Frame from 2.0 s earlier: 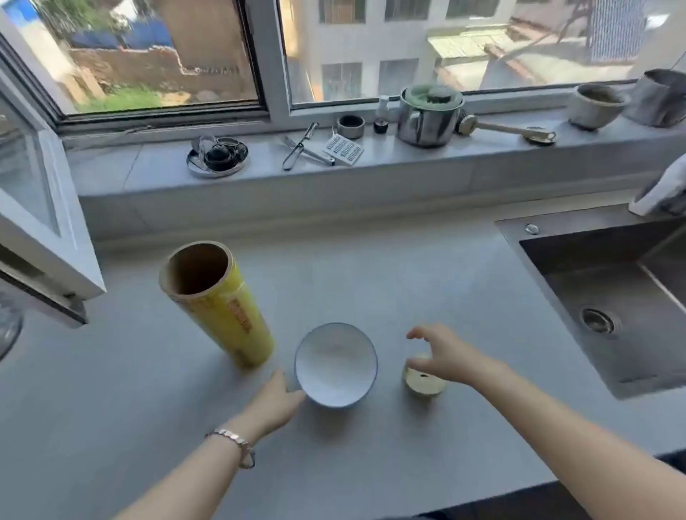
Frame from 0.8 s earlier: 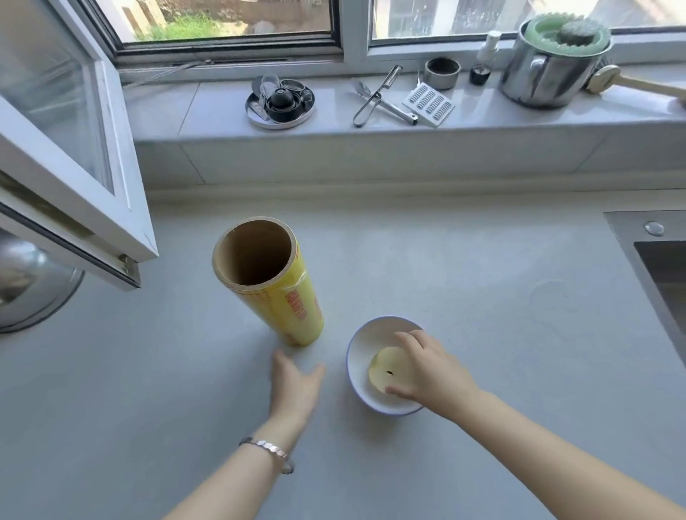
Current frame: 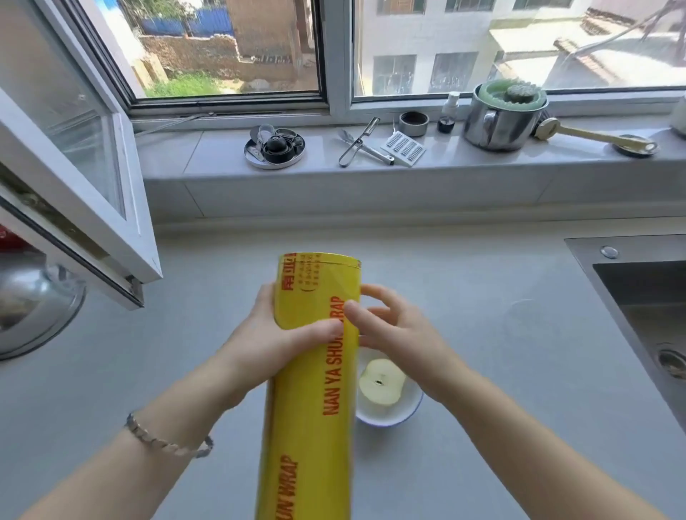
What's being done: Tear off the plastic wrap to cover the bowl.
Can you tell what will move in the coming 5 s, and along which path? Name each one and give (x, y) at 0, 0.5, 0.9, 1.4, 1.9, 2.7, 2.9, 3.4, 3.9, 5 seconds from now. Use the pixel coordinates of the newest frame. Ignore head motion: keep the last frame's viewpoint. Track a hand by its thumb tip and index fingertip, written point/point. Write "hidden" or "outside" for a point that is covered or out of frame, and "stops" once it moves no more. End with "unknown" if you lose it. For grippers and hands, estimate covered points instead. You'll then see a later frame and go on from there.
yellow plastic wrap roll: (311, 391) (339, 423) (344, 433) (336, 436) (333, 441) (338, 444) (333, 442) (338, 432) (337, 413) (345, 385)
clear plastic wrap sheet: hidden hidden hidden (406, 335) (401, 353) (399, 357) (402, 364) (393, 363) (388, 365) (388, 351)
left hand: (341, 326)/(306, 277) (370, 405)/(335, 333) (376, 410)/(343, 343) (375, 415)/(327, 337) (373, 418)/(325, 337) (370, 404)/(348, 381) (364, 401)/(339, 375) (365, 384)/(344, 369) (367, 365)/(330, 354) (368, 352)/(345, 338)
right hand: (338, 312)/(338, 292) (365, 330)/(382, 315) (392, 343)/(389, 349) (412, 335)/(413, 345) (378, 355)/(386, 368) (380, 361)/(388, 373) (379, 398)/(393, 412) (367, 413)/(388, 417) (382, 391)/(383, 398) (373, 410)/(388, 410)

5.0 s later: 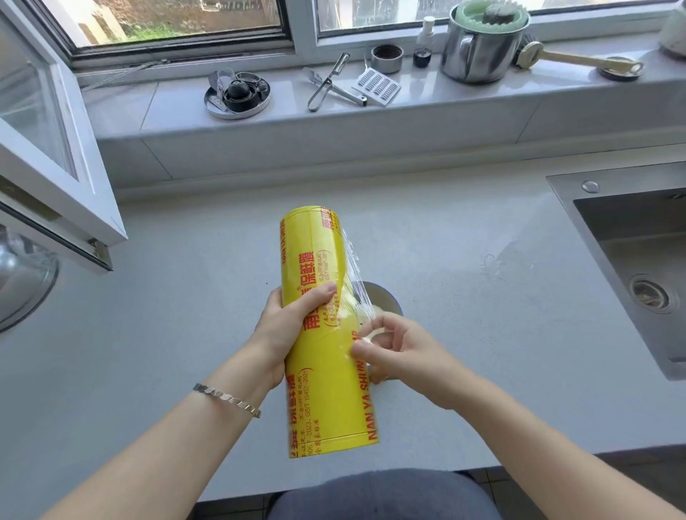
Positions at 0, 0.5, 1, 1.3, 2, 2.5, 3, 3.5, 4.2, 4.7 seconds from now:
yellow plastic wrap roll: (324, 329) (319, 309) (325, 291) (349, 281) (361, 297) (356, 295) (341, 291) (345, 293) (361, 305) (364, 306)
clear plastic wrap sheet: (359, 289) (360, 279) (369, 279) (402, 284) (379, 343) (369, 343) (353, 338) (354, 338) (369, 340) (379, 339)
left hand: (340, 291)/(320, 284) (320, 282)/(342, 290) (332, 287)/(335, 286) (376, 287)/(342, 267) (383, 314)/(341, 258) (372, 319)/(342, 255) (351, 315)/(333, 254) (354, 319)/(340, 255) (364, 336)/(359, 267) (377, 323)/(354, 264)
right hand: (347, 346)/(361, 344) (352, 317)/(369, 318) (377, 303)/(386, 310) (413, 291)/(400, 298) (396, 338)/(384, 349) (395, 344)/(381, 336) (381, 297)/(374, 294) (377, 292)/(372, 290) (401, 302)/(403, 304) (421, 319)/(426, 316)

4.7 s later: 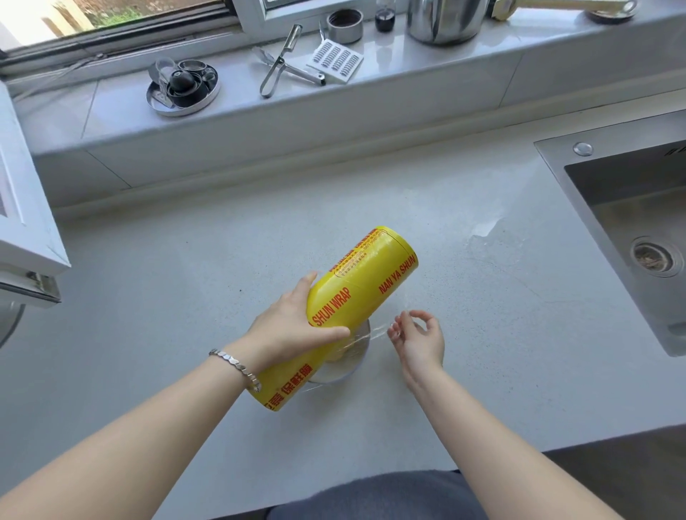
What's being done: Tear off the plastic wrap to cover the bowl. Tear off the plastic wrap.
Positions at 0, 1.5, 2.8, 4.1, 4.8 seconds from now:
yellow plastic wrap roll: (334, 313) (277, 329) (270, 366) (269, 378) (265, 378)
clear plastic wrap sheet: (358, 343) (328, 346) (355, 346) (346, 353) (343, 350)
left hand: (348, 332)/(321, 267) (301, 323)/(285, 301) (285, 336)/(250, 330) (289, 289)/(301, 291) (277, 305)/(284, 310)
right hand: (402, 317)/(406, 314) (355, 327)/(356, 309) (395, 322)/(385, 306) (291, 297)/(296, 310) (290, 286)/(300, 299)

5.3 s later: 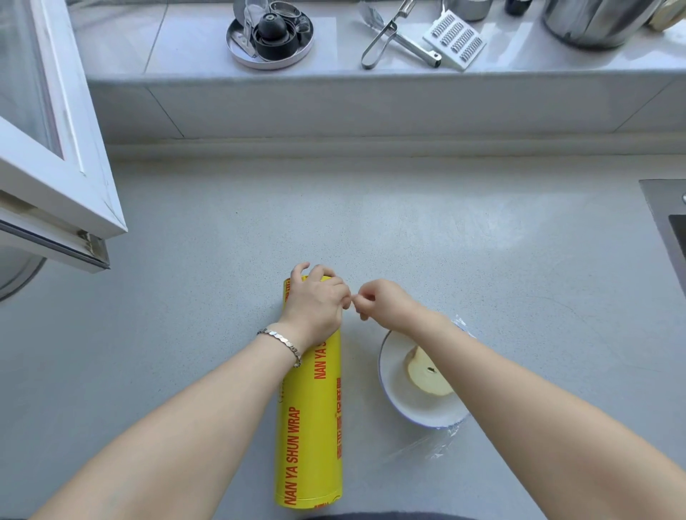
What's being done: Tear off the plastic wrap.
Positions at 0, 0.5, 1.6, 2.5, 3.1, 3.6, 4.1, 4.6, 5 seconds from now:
clear plastic wrap sheet: (402, 375) (398, 377) (403, 378) (404, 386) (406, 386) (409, 392) (415, 388) (427, 382) (428, 382)
left hand: (342, 297)/(342, 307) (349, 299)/(344, 298) (339, 286)/(333, 299) (341, 317)/(303, 301) (343, 314)/(310, 302) (333, 317)/(297, 308) stops
right hand: (351, 298)/(363, 312) (354, 302)/(367, 317) (377, 323)/(366, 342) (345, 327)/(365, 342) (375, 325)/(356, 326) (339, 351)/(355, 363) (357, 343)/(350, 341) (333, 379)/(351, 380) (354, 393)/(361, 402)

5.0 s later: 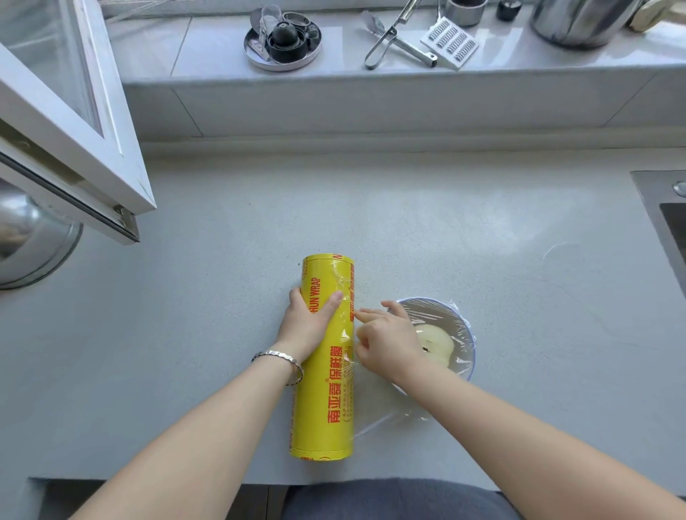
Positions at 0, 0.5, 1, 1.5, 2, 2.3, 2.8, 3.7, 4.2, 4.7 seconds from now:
yellow plastic wrap roll: (325, 355) (323, 355) (326, 354) (323, 355) (323, 354) (324, 354) (322, 353) (325, 353) (322, 353) (307, 353)
left hand: (339, 290)/(307, 286) (346, 324)/(300, 305) (351, 325)/(303, 304) (346, 324)/(302, 304) (344, 323)/(304, 305) (344, 324)/(304, 306) (342, 324)/(304, 306) (349, 325)/(304, 305) (347, 326)/(303, 307) (322, 320)/(284, 318)
right hand: (358, 361)/(364, 368) (356, 372)/(355, 386) (346, 377)/(353, 394) (364, 374)/(368, 388) (369, 400)/(360, 405) (340, 400)/(359, 414) (337, 402)/(355, 409) (355, 411)/(363, 427) (359, 406)/(368, 430) (332, 400)/(354, 402)

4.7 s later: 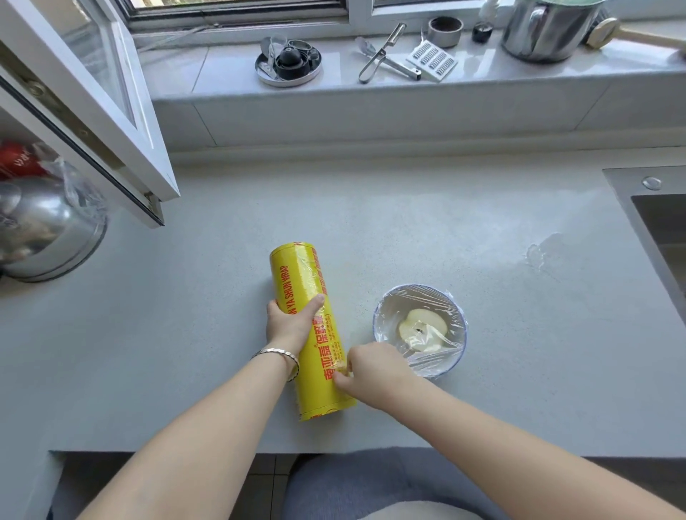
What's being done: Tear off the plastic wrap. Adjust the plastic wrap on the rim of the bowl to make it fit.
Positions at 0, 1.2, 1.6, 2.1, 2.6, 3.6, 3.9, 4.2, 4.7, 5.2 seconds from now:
yellow plastic wrap roll: (311, 329) (304, 330) (292, 325) (274, 324) (309, 312) (285, 200) (303, 207) stops
white bowl with blue rim: (420, 331) (420, 331) (420, 331) (420, 331) (420, 331) (420, 331) (420, 331) (420, 331) (406, 340) (400, 346)
clear plastic wrap sheet: (420, 331) (423, 332) (423, 332) (422, 319) (415, 337) (415, 337) (415, 337) (415, 337) (401, 340) (396, 342)
left hand: (324, 297)/(290, 299) (310, 297)/(281, 298) (291, 283)/(278, 297) (278, 280)/(261, 283) (304, 256)/(288, 274) (326, 210)/(263, 193) (342, 222)/(282, 199) (338, 258)/(295, 248) (374, 322)/(366, 313) (359, 291)/(370, 283)
right hand: (334, 363)/(354, 368) (329, 362)/(347, 372) (358, 363)/(369, 373) (373, 335)/(376, 336) (353, 302)/(362, 269) (416, 255)/(403, 254) (451, 278)/(437, 275) (446, 285)/(438, 278) (444, 338)/(444, 343) (397, 306)/(391, 288)

